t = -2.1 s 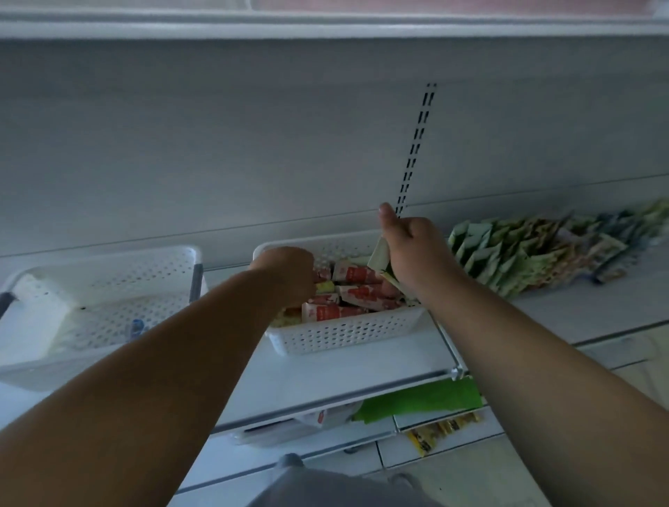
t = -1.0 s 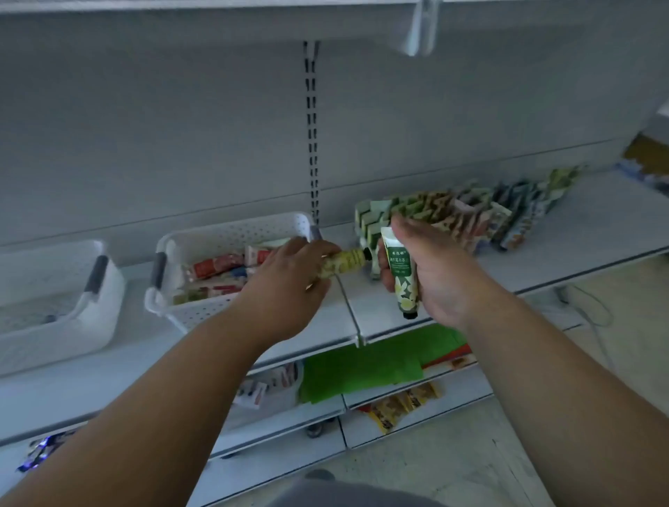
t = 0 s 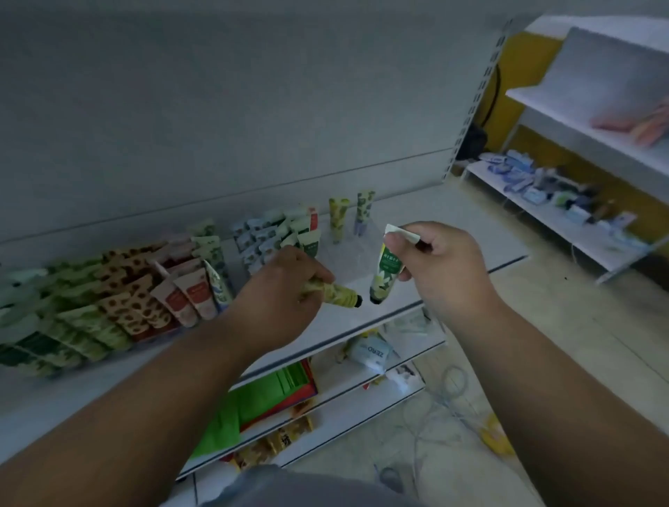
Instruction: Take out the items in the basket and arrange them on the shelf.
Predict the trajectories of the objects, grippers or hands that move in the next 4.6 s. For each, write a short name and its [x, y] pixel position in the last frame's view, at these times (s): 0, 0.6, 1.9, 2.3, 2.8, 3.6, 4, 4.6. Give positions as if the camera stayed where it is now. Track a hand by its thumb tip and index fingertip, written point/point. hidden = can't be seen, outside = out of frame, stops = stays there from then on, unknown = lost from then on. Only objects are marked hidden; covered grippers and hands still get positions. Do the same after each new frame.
dark green and white hand cream tube: [390, 264] [304, 263] stops
yellow patterned hand cream tube: [334, 294] [291, 317] [357, 199] [354, 211] [351, 222] stops
left hand: [319, 288]/[332, 280] [296, 316]/[284, 286] [362, 281]/[348, 263] [362, 282]/[349, 265] [359, 280]/[344, 265] outside outside outside
right hand: [390, 232]/[389, 250] [297, 248]/[297, 255] [369, 176]/[371, 179] [362, 187]/[361, 191] [359, 204]/[355, 197] outside outside outside

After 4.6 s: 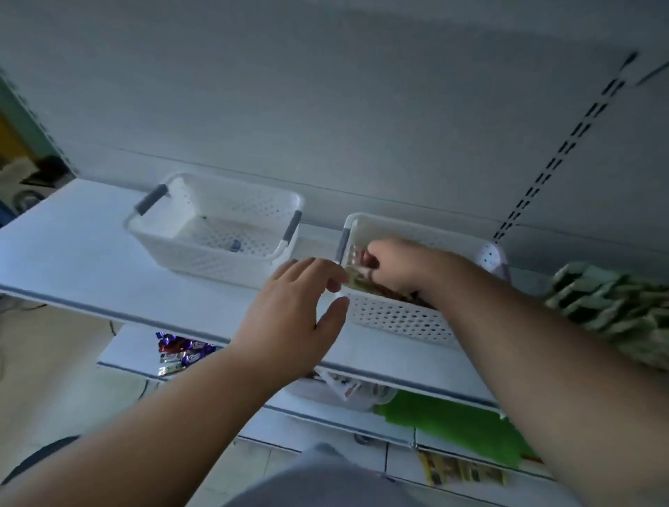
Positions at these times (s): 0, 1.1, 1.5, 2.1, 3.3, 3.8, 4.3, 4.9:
pink hand cream tube with red label: hidden [560, 343] outside outside outside outside stops
pink hand cream tube with red label: hidden [457, 276] outside outside outside outside outside outside
left hand: [342, 298]/[343, 281] [454, 256]/[460, 266] outside outside outside outside outside outside
right hand: [366, 270]/[370, 269] [556, 302]/[543, 325] outside outside outside outside outside outside

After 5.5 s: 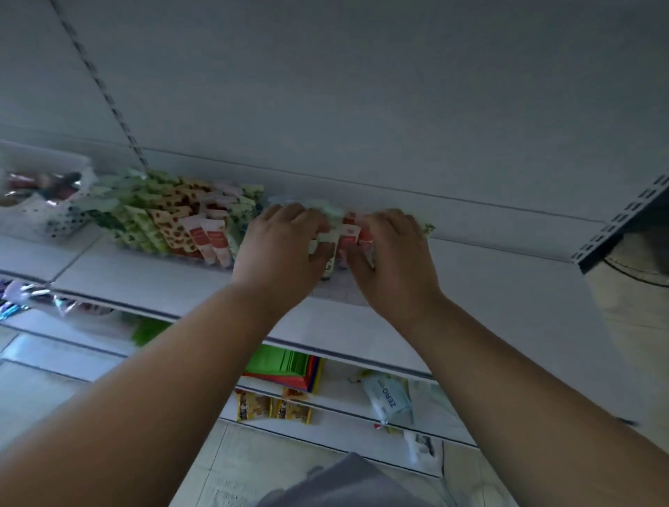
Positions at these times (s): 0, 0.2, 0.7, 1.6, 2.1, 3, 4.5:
pink hand cream tube with red label: hidden hidden hidden [21, 173] outside outside [372, 230]
pink hand cream tube with red label: hidden hidden hidden [63, 206] [63, 206] outside [317, 288]
left hand: [320, 248]/[319, 233] [269, 280]/[265, 267] outside outside outside outside [327, 287]/[325, 272]
right hand: [353, 244]/[360, 230] [287, 237]/[300, 215] outside [19, 178]/[32, 167] outside outside [381, 210]/[378, 206]

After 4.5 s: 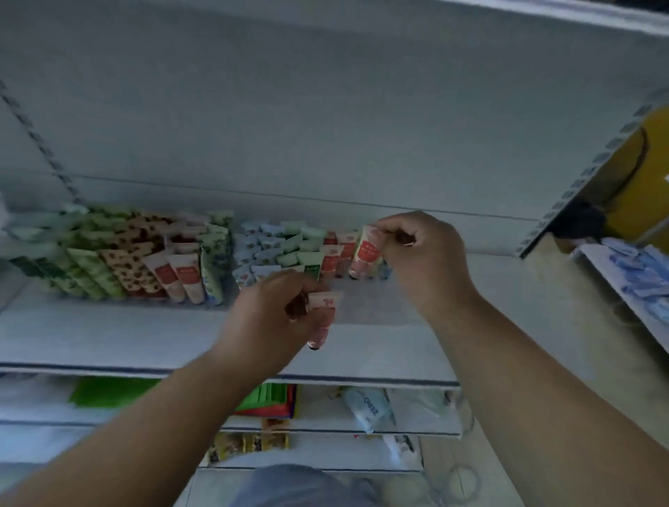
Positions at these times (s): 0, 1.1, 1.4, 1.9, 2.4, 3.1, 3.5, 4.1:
pink hand cream tube with red label: [367, 252] [348, 261] [349, 251] hidden hidden hidden hidden hidden
pink hand cream tube with red label: [321, 318] [329, 314] [340, 315] [342, 265] [329, 277] stops
left hand: [327, 314]/[328, 300] [336, 308]/[325, 288] [348, 305]/[325, 289] [322, 340]/[318, 309] [315, 339]/[316, 311] [173, 382]/[168, 356] outside outside
right hand: [372, 231]/[370, 228] [351, 238]/[354, 235] [334, 289]/[339, 289] [344, 246]/[349, 250] [335, 256]/[336, 257] [132, 318]/[146, 311] outside outside

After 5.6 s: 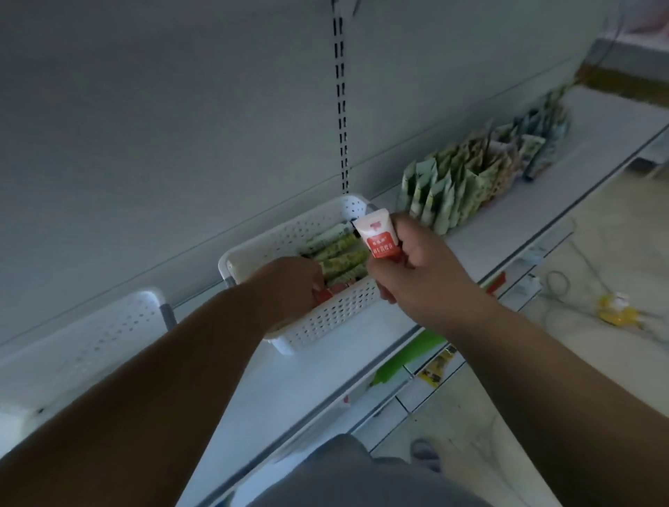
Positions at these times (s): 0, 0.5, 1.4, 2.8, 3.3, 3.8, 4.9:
pink hand cream tube with red label: [380, 240] [456, 236] outside [579, 116] [604, 94] hidden hidden
pink hand cream tube with red label: [322, 296] [360, 239] outside [659, 105] [642, 96] [627, 92] [628, 102]
left hand: [321, 291]/[319, 294] [364, 237]/[350, 235] outside [626, 128]/[633, 123] [603, 144]/[585, 138] [584, 169]/[563, 164] [587, 165]/[562, 158]
right hand: [373, 258]/[372, 251] [439, 253]/[436, 244] outside [582, 101]/[574, 102] [607, 97]/[607, 99] [592, 96]/[590, 97] [589, 107]/[590, 104]

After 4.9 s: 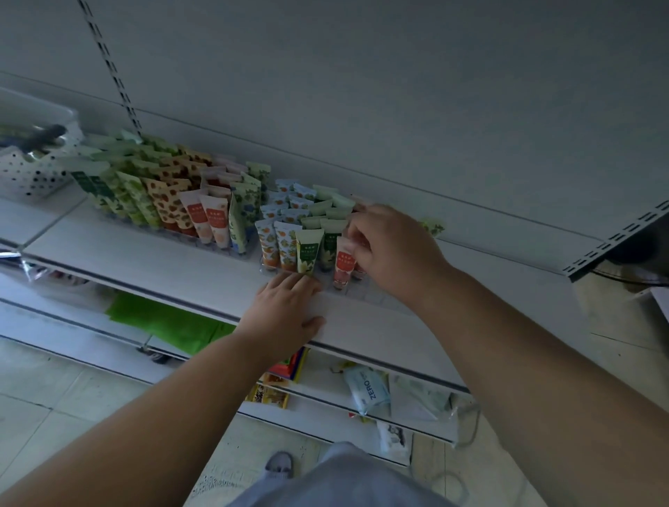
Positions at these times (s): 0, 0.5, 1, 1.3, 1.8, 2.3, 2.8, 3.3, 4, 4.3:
pink hand cream tube with red label: [345, 262] [314, 246] hidden hidden hidden hidden hidden hidden hidden hidden
yellow patterned hand cream tube: hidden hidden hidden hidden hidden hidden outside [43, 163] outside outside
left hand: [324, 314]/[320, 283] [177, 306]/[176, 290] outside outside outside outside outside [27, 157]/[39, 154] outside outside
right hand: [348, 241]/[355, 241] [148, 227]/[158, 214] outside outside outside outside outside outside outside outside

